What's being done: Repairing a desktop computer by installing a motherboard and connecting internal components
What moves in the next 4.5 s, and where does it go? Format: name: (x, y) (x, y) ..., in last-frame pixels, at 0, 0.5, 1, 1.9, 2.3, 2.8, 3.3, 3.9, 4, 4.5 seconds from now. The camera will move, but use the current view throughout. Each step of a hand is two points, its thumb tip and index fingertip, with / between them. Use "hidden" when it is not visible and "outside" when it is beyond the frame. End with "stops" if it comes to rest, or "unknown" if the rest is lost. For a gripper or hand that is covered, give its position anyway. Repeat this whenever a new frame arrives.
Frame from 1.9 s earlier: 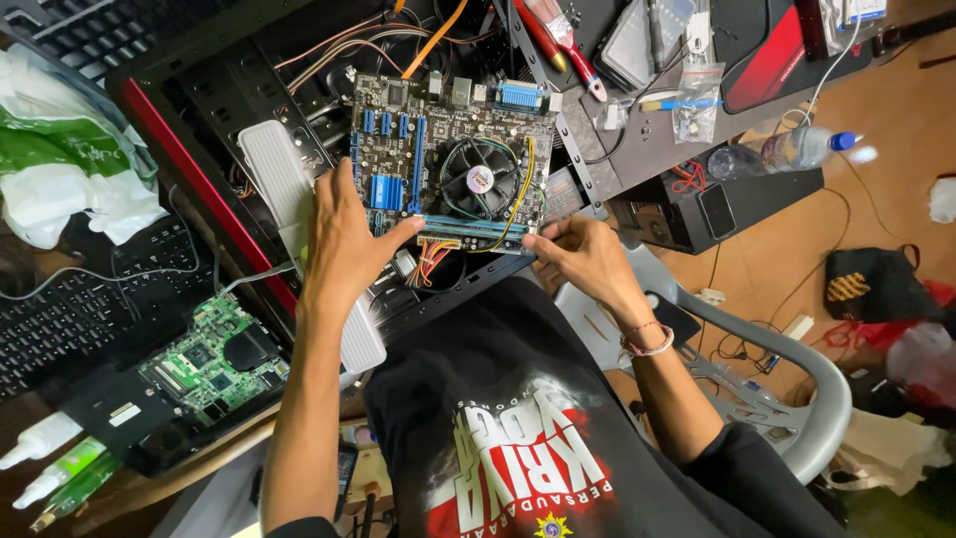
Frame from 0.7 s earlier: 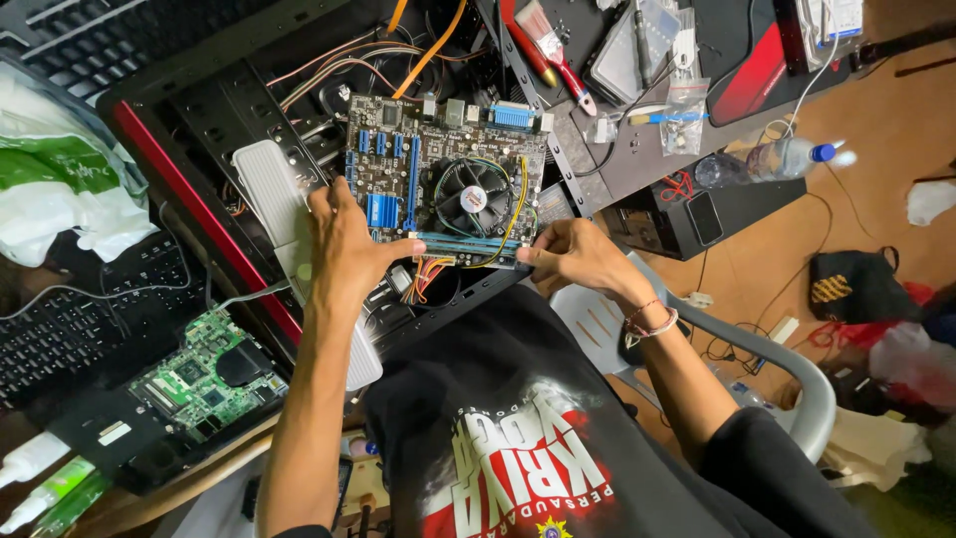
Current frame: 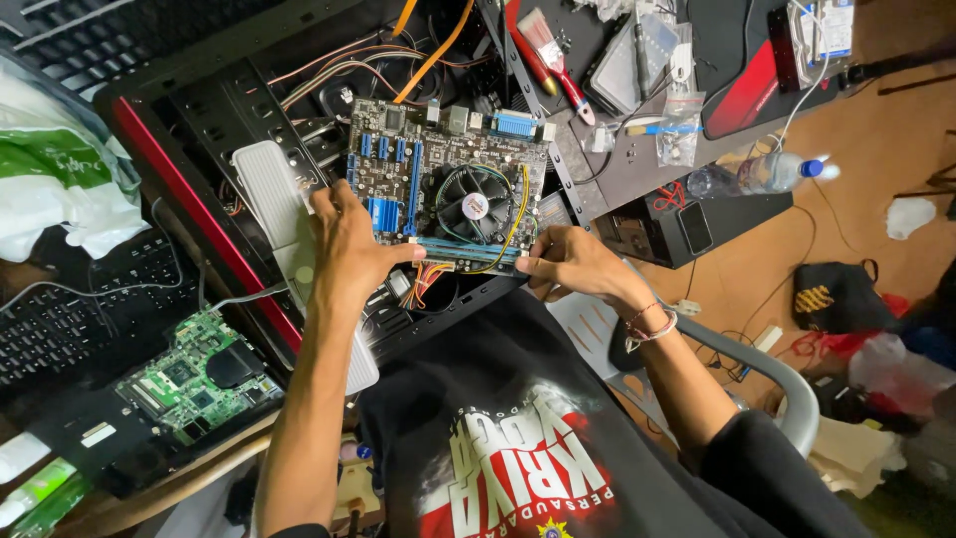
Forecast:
motherboard with CPU fan: (444, 187) (442, 187) (442, 187) (439, 190) (448, 190) (449, 186) (462, 173) (498, 164) (508, 161) (519, 162)
left hand: (418, 252)/(340, 184) (420, 260)/(339, 185) (422, 261)/(337, 183) (445, 232)/(434, 209) (388, 202)/(353, 184) (385, 195)/(342, 173) (397, 164)/(366, 137) (438, 125)/(417, 86) (451, 117)/(434, 74) (468, 111)/(453, 69)
right hand: (518, 265)/(530, 261) (516, 264)/(530, 257) (526, 246)/(534, 258) (530, 163)/(529, 164) (558, 139)/(554, 133) (551, 156)/(559, 135) (570, 160)/(581, 141) (591, 179)/(601, 147) (588, 181)/(602, 172) (593, 173)/(611, 177)

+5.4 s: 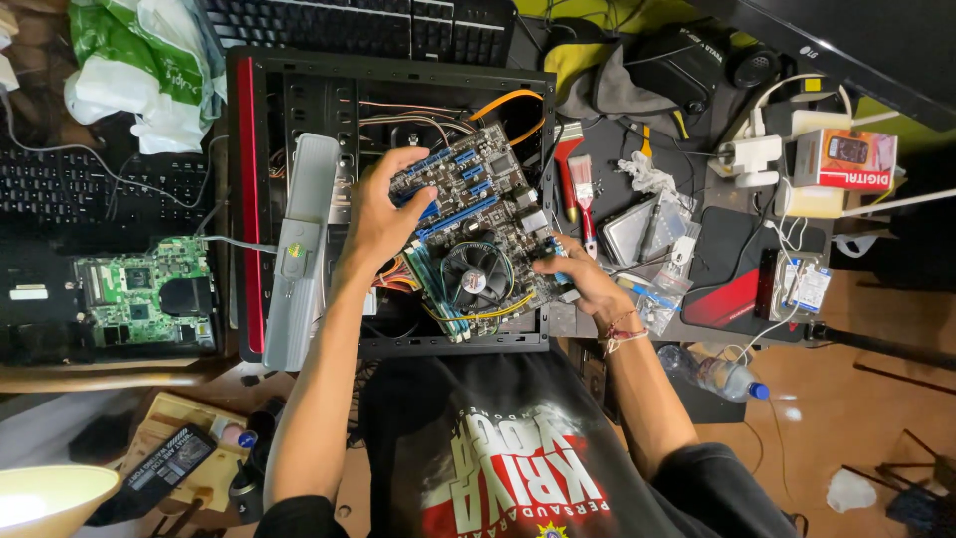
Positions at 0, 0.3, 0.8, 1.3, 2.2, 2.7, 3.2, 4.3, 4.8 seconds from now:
motherboard with CPU fan: (472, 235) (457, 208) (450, 202) (454, 211) (522, 228) (550, 239) (554, 238) (548, 243) (541, 245)
multicolored power cable bundle: (396, 275) (396, 275) (396, 275) (396, 275) (396, 275) (396, 275) (446, 260) (459, 246) (459, 249)
left hand: (433, 192)/(427, 150) (398, 187)/(384, 152) (385, 186)/(373, 152) (386, 198)/(368, 168) (480, 186)/(494, 143) (451, 225)/(454, 170) (455, 287)/(455, 289) (488, 268)/(478, 243) (490, 261)/(480, 258)
right hand: (540, 269)/(545, 243) (579, 219)/(539, 217) (557, 224)/(522, 219) (537, 220)/(529, 221) (610, 284)/(565, 260) (635, 300)/(596, 267) (636, 306)/(601, 280) (620, 306)/(595, 280) (620, 307)/(603, 289)

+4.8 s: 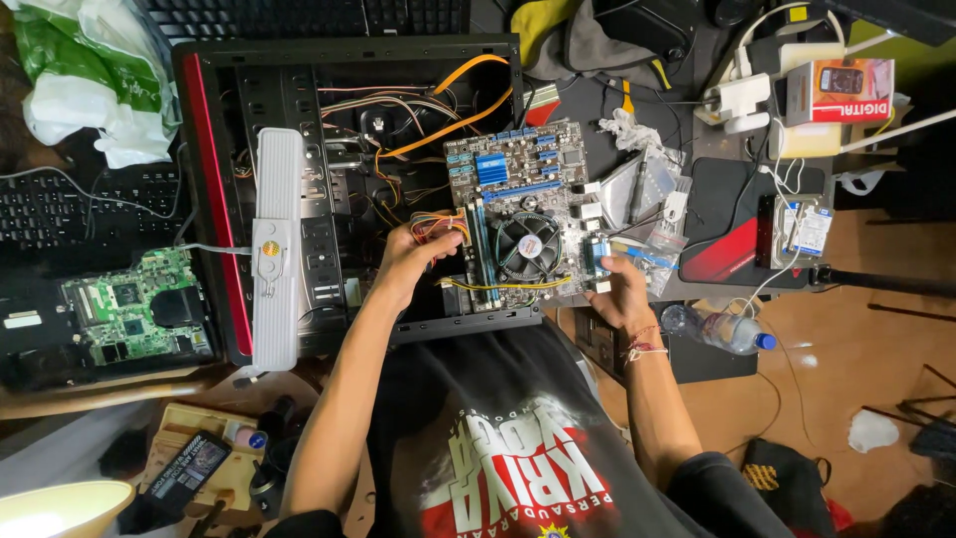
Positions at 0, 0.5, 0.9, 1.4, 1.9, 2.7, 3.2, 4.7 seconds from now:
motherboard with CPU fan: (526, 215) (526, 214) (499, 202) (460, 205) (466, 205) (438, 178) (385, 182) (369, 163)
white LED bar lamp: (275, 250) (275, 250) (275, 250) (275, 250) (275, 250) (275, 250) (275, 250) (236, 225)
multicolored power cable bundle: (430, 227) (432, 225) (406, 229) (379, 241) (381, 242) (392, 263) stops
left hand: (466, 236)/(458, 234) (464, 232)/(458, 228) (435, 232)/(427, 226) (402, 245)/(389, 240) (406, 244)/(392, 238) (348, 219)/(355, 209) (334, 255)/(341, 269) (266, 293)/(209, 281)
right hand: (612, 270)/(594, 254) (603, 251)/(595, 234) (551, 251)/(552, 226) (534, 253)/(529, 228) (549, 249)/(539, 210) (533, 194)/(511, 143) (498, 66)/(466, 97) (437, 116)/(421, 144)

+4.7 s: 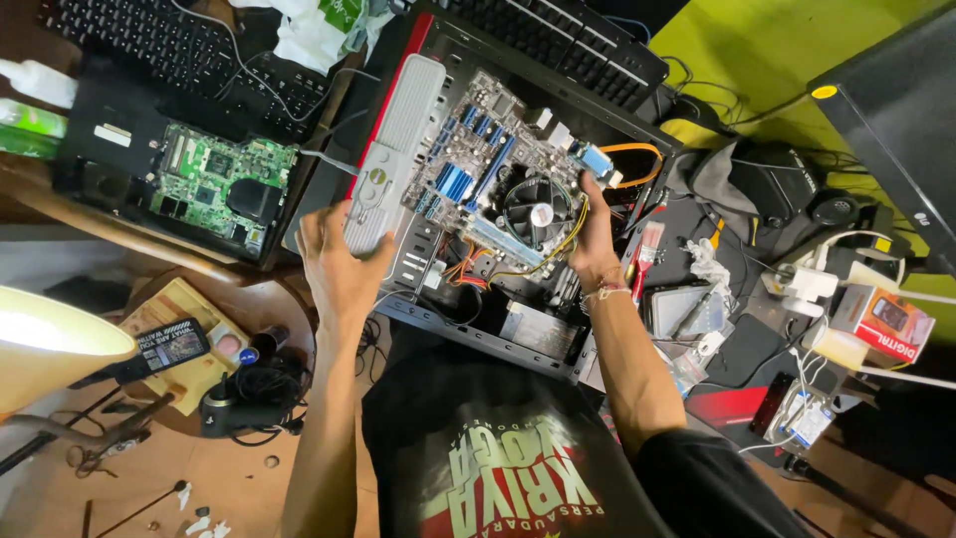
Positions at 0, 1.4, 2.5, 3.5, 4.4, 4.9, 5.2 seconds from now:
motherboard with CPU fan: (505, 176) (559, 238) (552, 231) (575, 242) (607, 237) stops
white LED bar lamp: (384, 169) (434, 142) (438, 142) (458, 139) stops
left hand: (381, 240)/(348, 206) (417, 202)/(393, 161) (417, 200)/(393, 159) (506, 165)/(513, 160) (506, 178)/(499, 176) (507, 178)/(495, 183) (511, 173)/(508, 175)
right hand: (591, 172)/(553, 184) (613, 285)/(581, 274) (590, 274)/(561, 274) (614, 303)/(591, 287) (659, 297)/(623, 283) stops

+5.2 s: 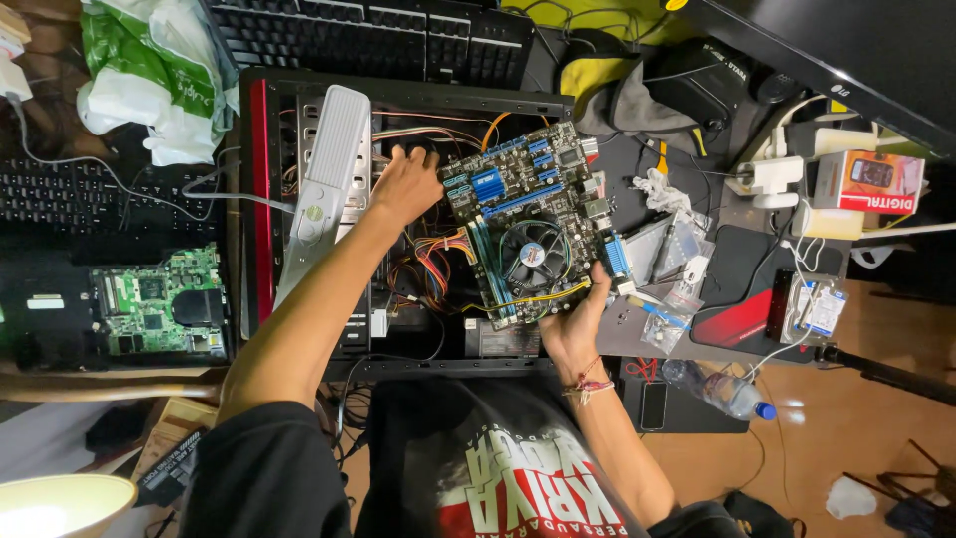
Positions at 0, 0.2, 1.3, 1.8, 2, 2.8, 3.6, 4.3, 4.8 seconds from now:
motherboard with CPU fan: (529, 224) (531, 225) (534, 229) (487, 238) (482, 236) (482, 217) (478, 219) stops
thin red and white wires: (418, 131) (418, 131) (433, 126) (448, 126) (445, 125) (413, 125) stops
left hand: (422, 186)/(421, 188) (417, 196)/(423, 163) (423, 152)/(425, 156) (448, 123)/(440, 144) (452, 143)/(438, 163) (485, 139)/(479, 148) (479, 159)/(480, 157) (484, 228)/(481, 192) (501, 267)/(480, 214)
right hand: (599, 265)/(567, 259) (601, 264)/(570, 258) (601, 271)/(571, 264) (550, 265)/(520, 261) (545, 261)/(513, 254) (522, 269)/(503, 269) (447, 242)/(479, 258) (547, 249)/(544, 238) (547, 214)/(554, 206)

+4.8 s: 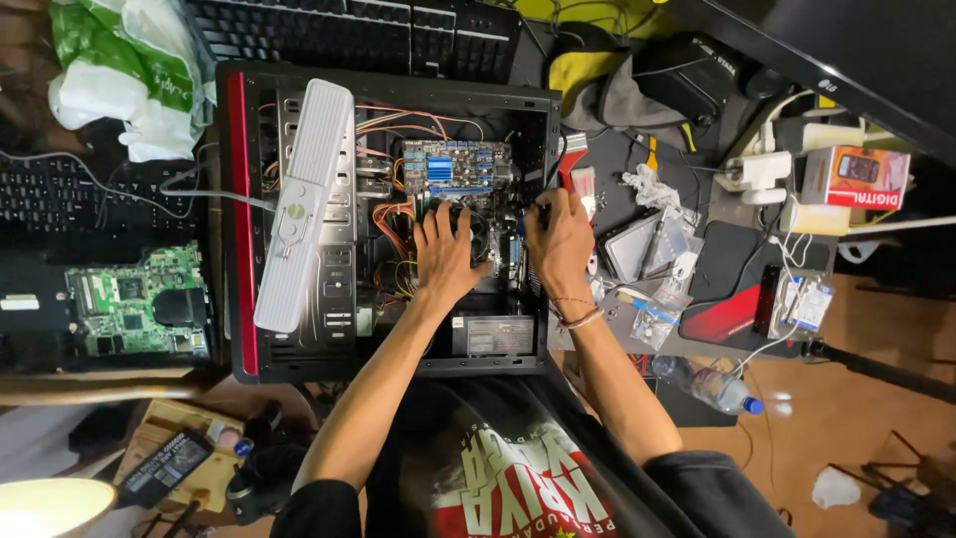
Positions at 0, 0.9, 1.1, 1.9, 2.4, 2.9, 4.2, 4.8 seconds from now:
black cable with blue VGA plug: hidden hidden hidden (499, 188) (502, 188) (499, 189) (520, 185) (519, 197)
left hand: (488, 266)/(465, 213) (477, 242)/(406, 224) (474, 226)/(408, 224) (497, 240)/(400, 213) (499, 242)/(402, 214) (487, 269)/(406, 215) (477, 277)/(482, 211) (486, 253)/(469, 200)
right hand: (533, 213)/(540, 205) (524, 235)/(515, 232) (521, 217)/(511, 217) (511, 204)/(519, 199) (511, 203)/(519, 205) (510, 203)/(519, 209) (534, 198)/(535, 211) (528, 212)/(535, 214)

